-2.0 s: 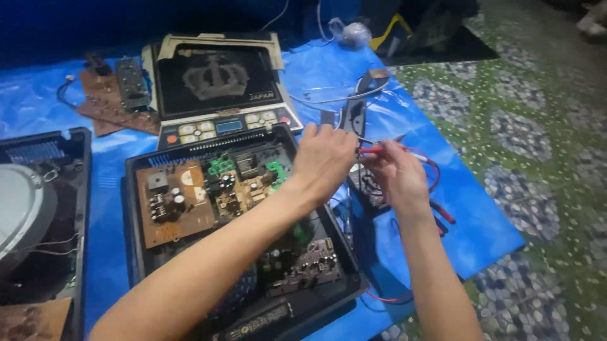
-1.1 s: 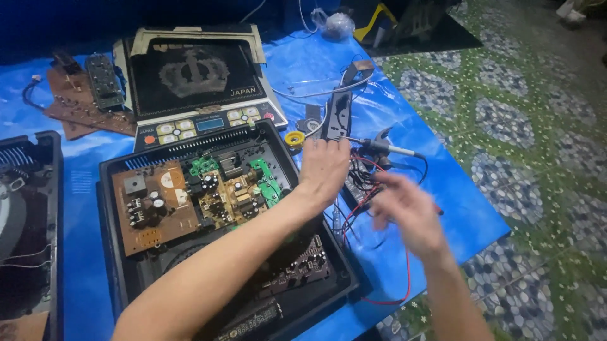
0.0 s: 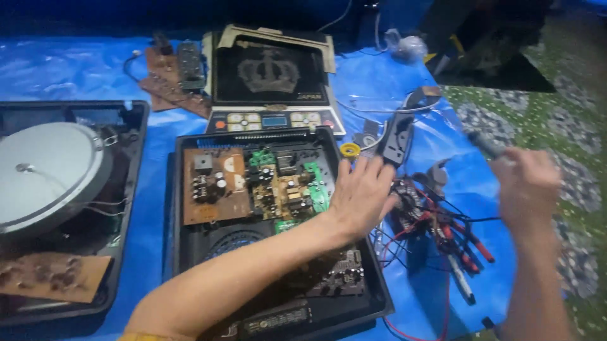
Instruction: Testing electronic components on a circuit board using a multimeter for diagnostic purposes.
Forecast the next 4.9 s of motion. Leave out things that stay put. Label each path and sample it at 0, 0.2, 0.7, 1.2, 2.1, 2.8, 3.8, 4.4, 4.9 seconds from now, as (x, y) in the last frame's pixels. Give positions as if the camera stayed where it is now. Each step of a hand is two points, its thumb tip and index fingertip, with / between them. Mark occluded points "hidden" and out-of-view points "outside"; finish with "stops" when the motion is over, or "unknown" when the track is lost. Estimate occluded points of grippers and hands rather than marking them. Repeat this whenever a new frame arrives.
grey and white soldering iron: (493, 149) (461, 160) (398, 155) (439, 175) (502, 124) (432, 194) (438, 262) hidden hidden
clear-handled screwdriver: (376, 228) (376, 228) (376, 228) (376, 228) (376, 228) hidden hidden (368, 164) (289, 115)
left hand: (397, 199)/(387, 177) (390, 182)/(387, 129) (340, 172)/(339, 175) (382, 173)/(381, 171) (414, 138)/(408, 148) (381, 183)/(382, 182) (382, 206)/(388, 192) (316, 177)/(321, 177) (248, 147)/(249, 137)
right hand: (500, 159)/(505, 156) (470, 166)/(476, 154) (371, 187)/(364, 191) (440, 202)/(451, 192) (442, 176)/(452, 159) (382, 218)/(383, 215) (386, 221)/(378, 218) (379, 163)/(372, 153) (290, 103)/(288, 109)

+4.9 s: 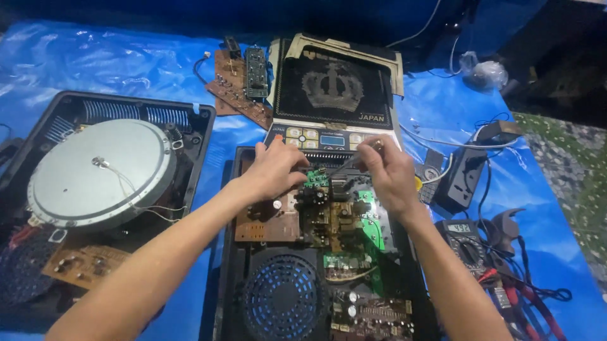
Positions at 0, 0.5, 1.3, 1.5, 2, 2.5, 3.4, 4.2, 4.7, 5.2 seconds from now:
clear-handled screwdriver: (357, 158) (348, 156) (348, 161) (353, 162) (352, 163) (350, 164) (352, 170) (357, 176) stops
left hand: (303, 178)/(304, 167) (298, 174)/(300, 170) (298, 178)/(306, 174) (299, 177)/(306, 174) (299, 177)/(306, 172) (299, 178)/(307, 174) (299, 177)/(307, 173) (298, 213)/(300, 192) stops
right hand: (358, 145)/(353, 148) (351, 152)/(348, 154) (355, 155)/(349, 161) (361, 153)/(354, 159) (358, 157)/(352, 161) (353, 158)/(349, 163) (351, 164)/(347, 169) (355, 163)/(353, 170) (358, 173)/(352, 172) (357, 171)/(352, 171)

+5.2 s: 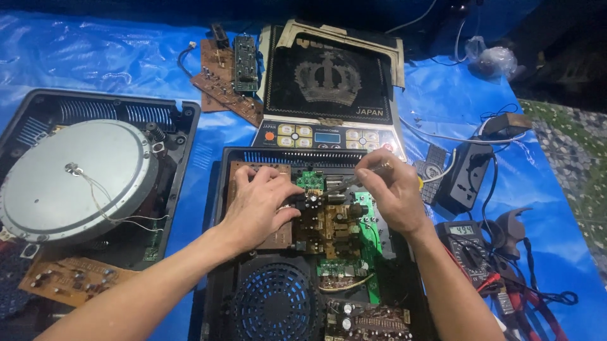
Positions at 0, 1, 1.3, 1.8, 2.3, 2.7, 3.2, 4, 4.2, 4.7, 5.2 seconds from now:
clear-handled screwdriver: (360, 179) (343, 194) (339, 199) (341, 192) (354, 187) (340, 197) (338, 199) (330, 200) (330, 201) (337, 196) (342, 195)
right hand: (361, 172)/(354, 170) (337, 186)/(336, 187) (331, 192)/(331, 194) (336, 183)/(334, 187) (351, 179)/(352, 178) (333, 187)/(334, 191) (333, 188)/(336, 193) (321, 191)/(324, 197) (318, 196)/(326, 199) (336, 186)/(337, 192) (342, 183)/(342, 192)

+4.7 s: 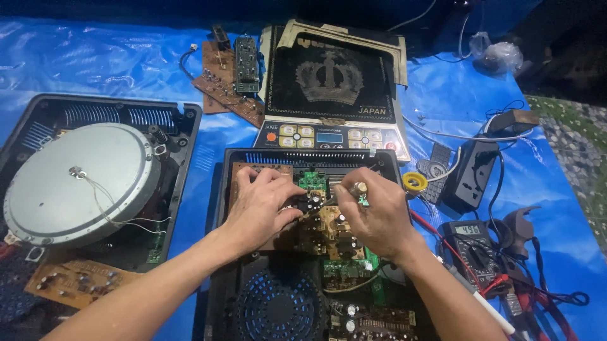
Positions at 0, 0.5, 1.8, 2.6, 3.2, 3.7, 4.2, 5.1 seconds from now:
clear-handled screwdriver: (340, 197) (344, 196) (345, 190) (345, 197) (337, 198) (333, 202) (336, 199) (331, 210)
right hand: (338, 187)/(339, 192) (344, 184)/(344, 192) (344, 178)/(345, 184) (340, 188)/(341, 193) (333, 189)/(337, 193) (323, 194)/(327, 199) (333, 189)/(335, 196) (322, 204)/(327, 213)

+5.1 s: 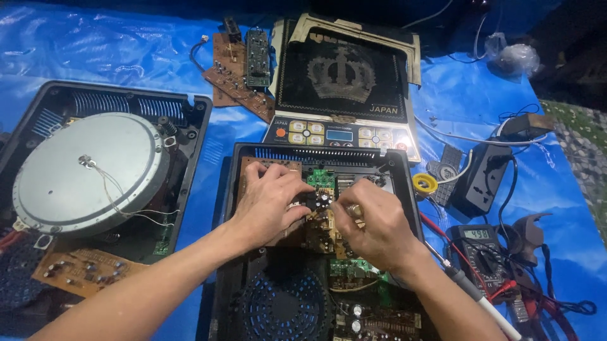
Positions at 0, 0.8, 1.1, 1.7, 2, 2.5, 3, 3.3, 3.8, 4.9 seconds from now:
right hand: (333, 203)/(337, 212) (323, 211)/(332, 218) (334, 202)/(339, 209) (337, 199)/(342, 205) (340, 195)/(345, 203) (340, 197)/(343, 205) (335, 198)/(339, 206) (338, 196)/(341, 205) stops

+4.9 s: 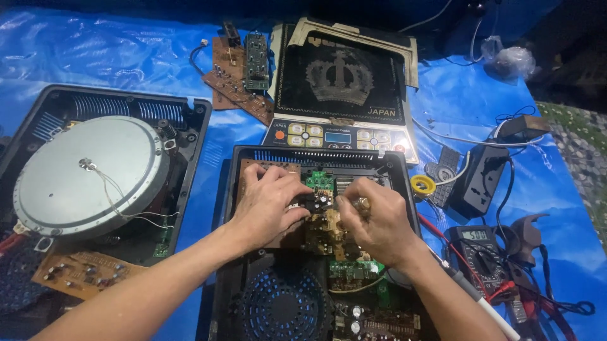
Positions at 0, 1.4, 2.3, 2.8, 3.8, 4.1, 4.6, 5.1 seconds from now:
clear-handled screwdriver: (345, 204) (328, 220) (339, 207) (347, 203) (339, 205) (336, 204) (340, 203) (341, 206)
right hand: (338, 197)/(342, 205) (316, 222)/(322, 226) (331, 203)/(333, 206) (339, 199)/(343, 204) (332, 201)/(334, 204) (329, 200)/(331, 201) (332, 197)/(334, 197) (330, 202)/(335, 204)

